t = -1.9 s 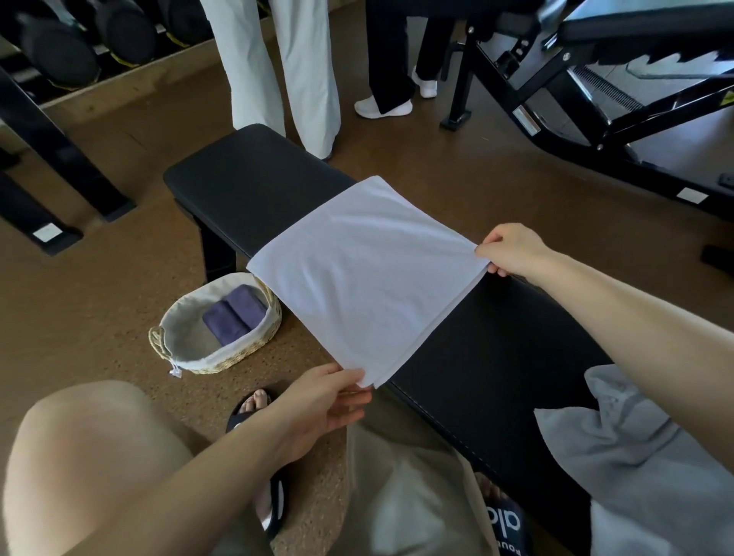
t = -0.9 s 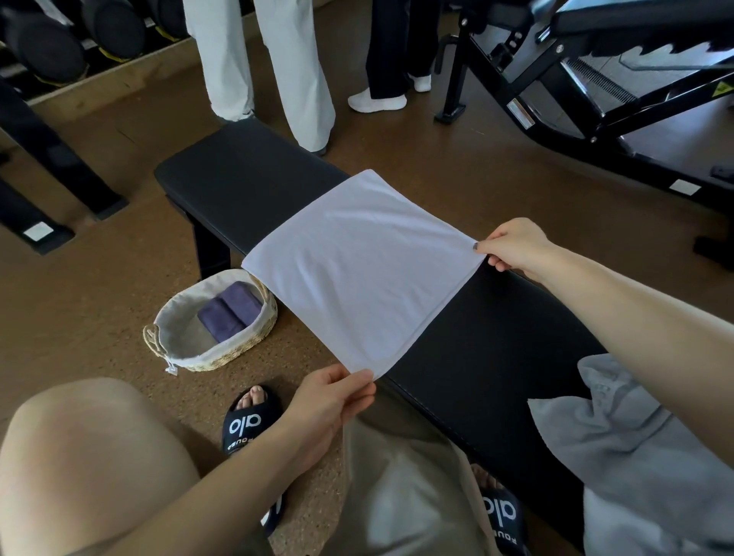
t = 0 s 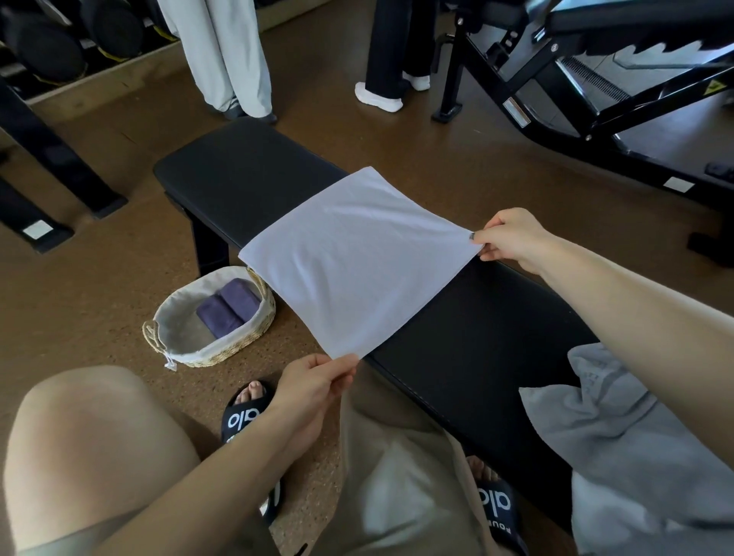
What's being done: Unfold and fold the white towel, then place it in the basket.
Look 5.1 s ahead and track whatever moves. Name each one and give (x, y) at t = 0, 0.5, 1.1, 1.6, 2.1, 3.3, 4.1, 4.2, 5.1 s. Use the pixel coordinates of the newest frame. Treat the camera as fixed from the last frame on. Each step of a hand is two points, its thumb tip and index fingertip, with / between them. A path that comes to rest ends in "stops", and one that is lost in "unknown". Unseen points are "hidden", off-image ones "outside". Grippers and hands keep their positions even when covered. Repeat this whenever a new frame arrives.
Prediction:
white towel: (358, 257) (348, 241) (351, 153) (351, 166) (356, 159) (367, 228) (399, 301) (396, 301) (402, 307)
left hand: (358, 359)/(346, 364) (305, 305)/(306, 309) (190, 52)/(186, 57) (208, 80)/(196, 94) (187, 48)/(195, 66) (287, 282)/(284, 289) (311, 344)/(313, 342) (308, 288)/(305, 289) (314, 237)/(301, 220)
right hand: (472, 240)/(479, 236) (475, 220)/(471, 205) (494, 47)/(499, 36) (498, 74)/(497, 67) (523, 47)/(512, 49) (492, 236)/(489, 239) (510, 372)/(514, 369) (471, 328)/(479, 331) (454, 224)/(473, 218)

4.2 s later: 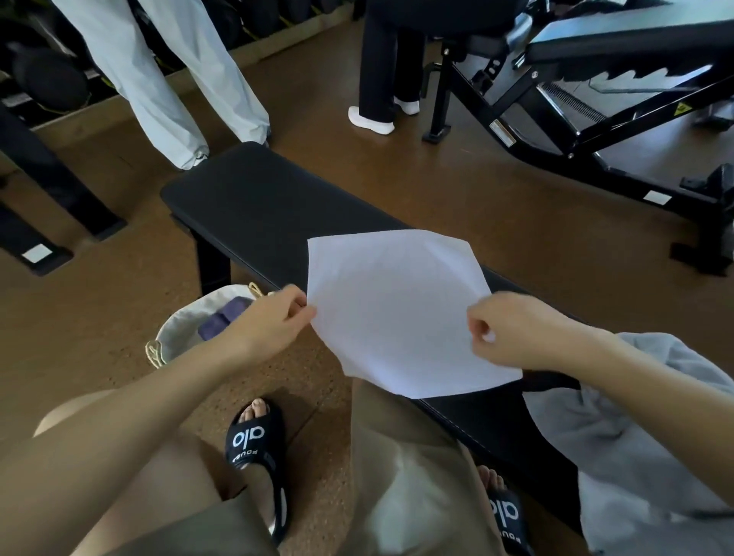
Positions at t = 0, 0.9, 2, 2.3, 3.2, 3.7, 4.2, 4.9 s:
white towel: (401, 313) (405, 319) (407, 295) (409, 298) (407, 298) (408, 298) (405, 292) (401, 286)
left hand: (317, 303)/(313, 303) (318, 254)/(305, 238) (488, 365)/(461, 329) (484, 386)/(457, 361) (301, 306)/(295, 307) (302, 307)/(301, 312) (291, 286)/(292, 290) (286, 272)/(288, 273)
right hand: (473, 337)/(481, 339) (451, 239)/(468, 233) (506, 263)/(506, 252) (507, 270)/(517, 256) (439, 397)/(445, 396) (453, 401)/(448, 398) (435, 393)/(431, 392) (422, 384)/(417, 390)

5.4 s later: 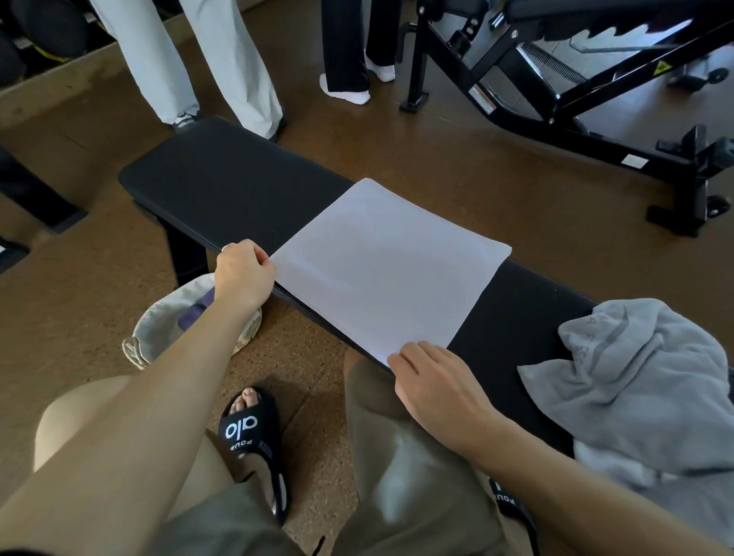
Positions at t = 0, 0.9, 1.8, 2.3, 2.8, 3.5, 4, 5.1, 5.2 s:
white towel: (388, 266) (388, 266) (388, 269) (389, 266) (385, 271) (370, 249) (352, 242) (342, 246) (343, 246)
left hand: (262, 260)/(267, 262) (358, 325)/(359, 289) (323, 319)/(330, 328) (321, 324)/(333, 332) (402, 375)/(412, 372) (359, 313)/(378, 298) (286, 254)/(286, 257) (271, 260)/(261, 249) (272, 261)/(264, 249)
right hand: (420, 368)/(411, 379) (410, 387)/(403, 380) (413, 380)/(410, 375) (378, 370)/(375, 321) (498, 247)/(512, 229) (470, 181)/(463, 165) (386, 173)/(380, 168) (371, 172)/(368, 175) (369, 173)/(365, 178)

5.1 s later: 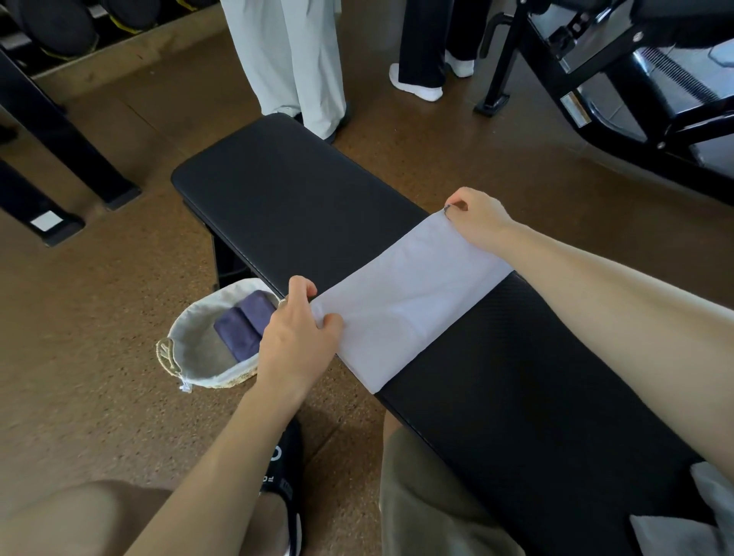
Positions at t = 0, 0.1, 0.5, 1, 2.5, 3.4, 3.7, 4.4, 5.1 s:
white towel: (407, 295) (409, 294) (419, 292) (445, 343) (444, 371) (433, 377) (432, 376) (440, 374) (446, 367)
left hand: (325, 309)/(316, 294) (327, 309)/(319, 293) (328, 310)/(317, 309) (342, 295)/(345, 273) (341, 341)/(326, 337) (338, 343)/(334, 348) (340, 344)/(331, 354) (329, 347)/(312, 335) (324, 343)/(333, 339)
right hand: (453, 204)/(447, 206) (450, 206)/(443, 209) (459, 209)/(453, 199) (538, 303)/(543, 292) (459, 386)/(467, 338) (384, 292)/(384, 298) (391, 280)/(389, 284) (384, 282)/(384, 269) (412, 348)/(412, 305)

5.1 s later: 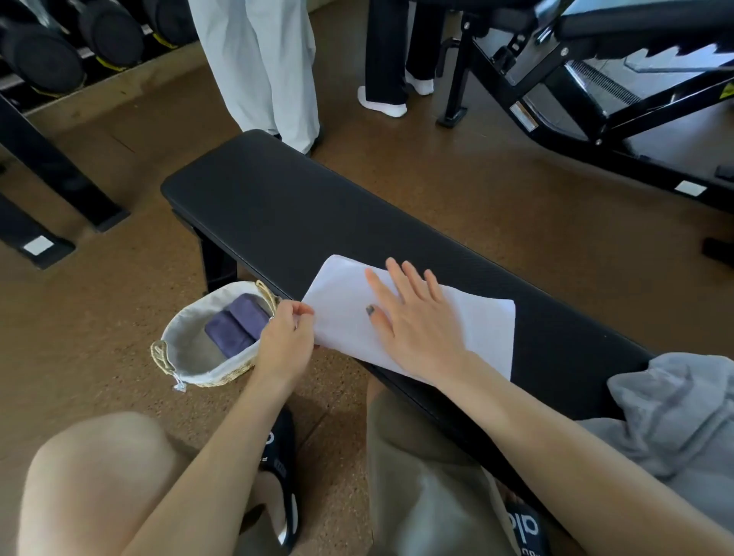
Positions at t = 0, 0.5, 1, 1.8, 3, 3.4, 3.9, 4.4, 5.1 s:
white towel: (407, 322) (391, 316) (389, 308) (392, 309) (380, 302) (379, 300) (378, 302) (377, 302) (371, 294)
left hand: (302, 310)/(310, 308) (285, 278)/(298, 268) (440, 341)/(446, 296) (486, 428)/(448, 389) (398, 368)/(425, 352) (407, 370)/(420, 354) (417, 360)/(410, 365) (389, 332)/(392, 336) (376, 362)/(392, 341)
right hand: (376, 306)/(376, 275) (435, 323)/(435, 287) (468, 320)/(479, 287) (476, 315)/(475, 298) (476, 324)/(453, 307) (465, 319)/(437, 295) (451, 309)/(447, 313) (450, 302)/(472, 301) (434, 294)/(444, 286)

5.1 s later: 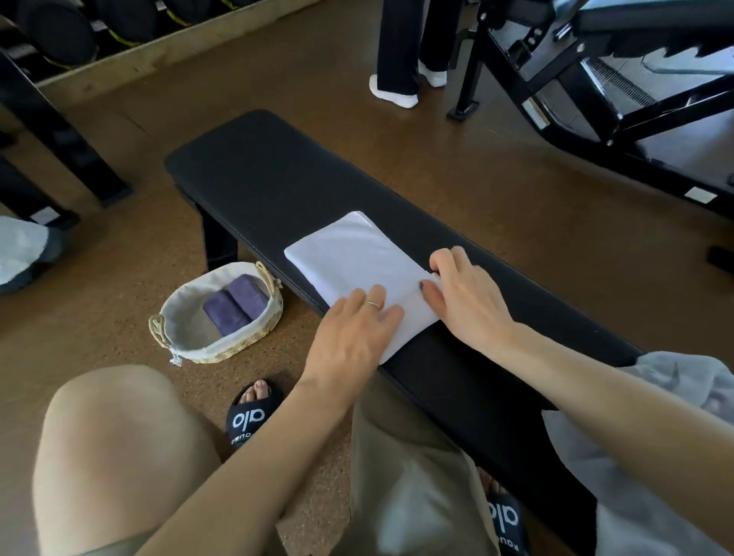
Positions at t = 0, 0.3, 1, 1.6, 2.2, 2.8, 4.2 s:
white towel: (365, 275) (361, 276) (359, 264) (349, 261) (344, 255) (349, 258) (308, 289)
left hand: (365, 342)/(381, 321) (396, 352)/(385, 337) (357, 311)/(357, 291) (336, 271)/(332, 266) (336, 292)/(348, 283) (332, 304)/(335, 288) (284, 266)/(276, 274)
right hand: (427, 279)/(438, 272) (427, 292)/(412, 287) (426, 275)/(411, 263) (396, 239)/(404, 249) (393, 245)/(389, 241) (402, 284)/(374, 252) (328, 273)/(350, 287)

